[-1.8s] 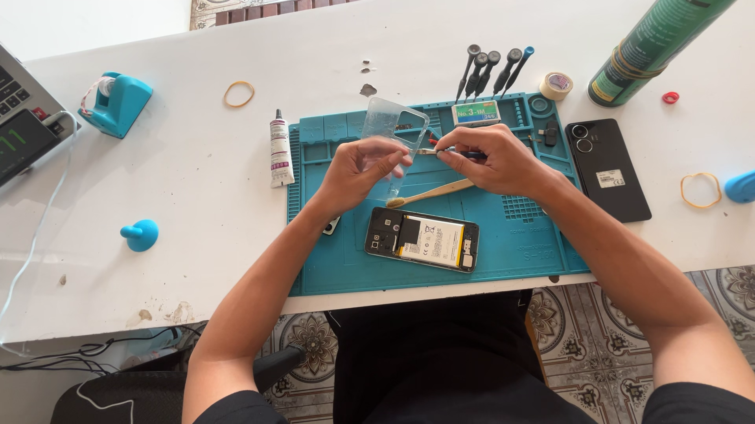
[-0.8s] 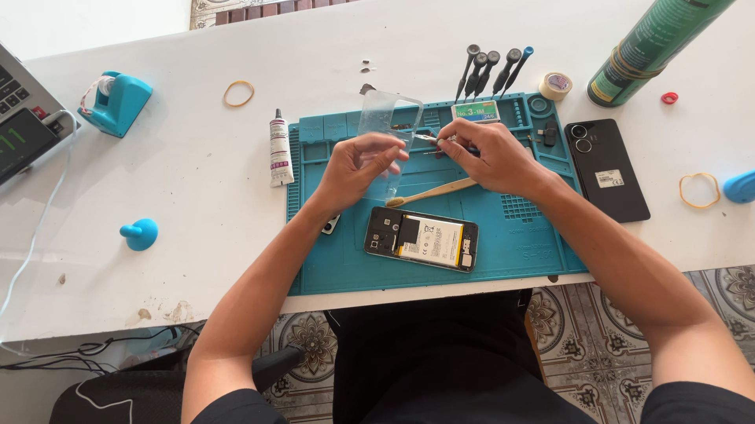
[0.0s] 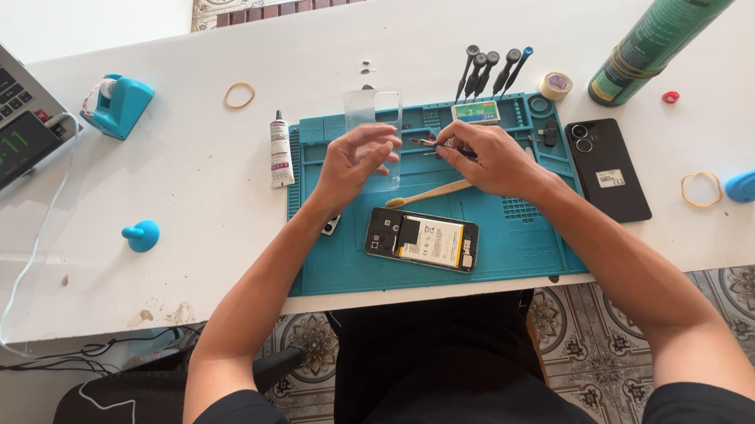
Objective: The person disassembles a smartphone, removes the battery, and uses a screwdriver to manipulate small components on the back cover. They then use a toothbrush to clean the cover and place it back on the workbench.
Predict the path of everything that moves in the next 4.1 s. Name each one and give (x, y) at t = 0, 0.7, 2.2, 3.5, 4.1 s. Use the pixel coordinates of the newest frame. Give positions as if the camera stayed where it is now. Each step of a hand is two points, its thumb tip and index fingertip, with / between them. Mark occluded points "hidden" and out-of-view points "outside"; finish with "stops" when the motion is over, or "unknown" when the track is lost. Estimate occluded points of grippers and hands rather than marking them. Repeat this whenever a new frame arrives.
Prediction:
clear plastic phone back cover: (373, 139) (372, 142) (367, 130) (376, 132) (393, 141)
thin metal pry tool: (452, 147) (449, 150) (450, 144) (443, 132) (457, 124)
left hand: (388, 148)/(394, 130) (390, 149)/(395, 131) (370, 131)/(379, 102) (381, 129)/(380, 99) (403, 150)/(407, 126)
right hand: (440, 154)/(440, 144) (439, 156)/(437, 144) (444, 149)/(444, 141) (453, 139)/(435, 121) (457, 129)/(447, 120)

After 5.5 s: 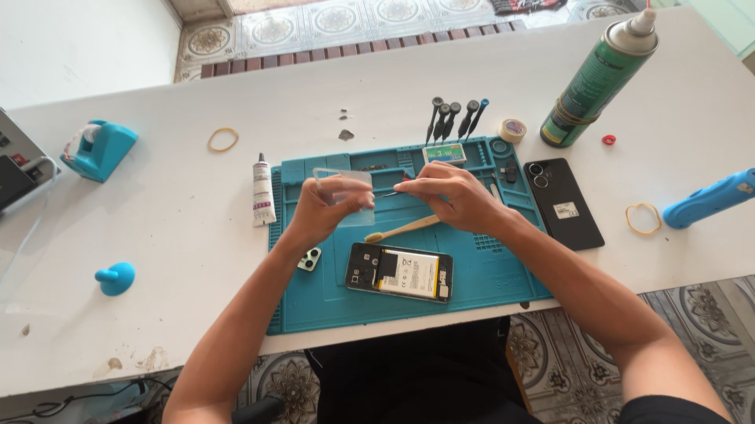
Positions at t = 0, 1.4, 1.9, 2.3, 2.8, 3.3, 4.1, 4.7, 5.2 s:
thin metal pry tool: (410, 191) (413, 188) (414, 193) (410, 209) (410, 206) (411, 200) stops
right hand: (415, 196)/(395, 187) (415, 198)/(397, 188) (417, 200)/(399, 192) (417, 209)/(396, 208) (414, 211)/(395, 209) (413, 208)/(401, 203) (415, 201)/(409, 197) stops

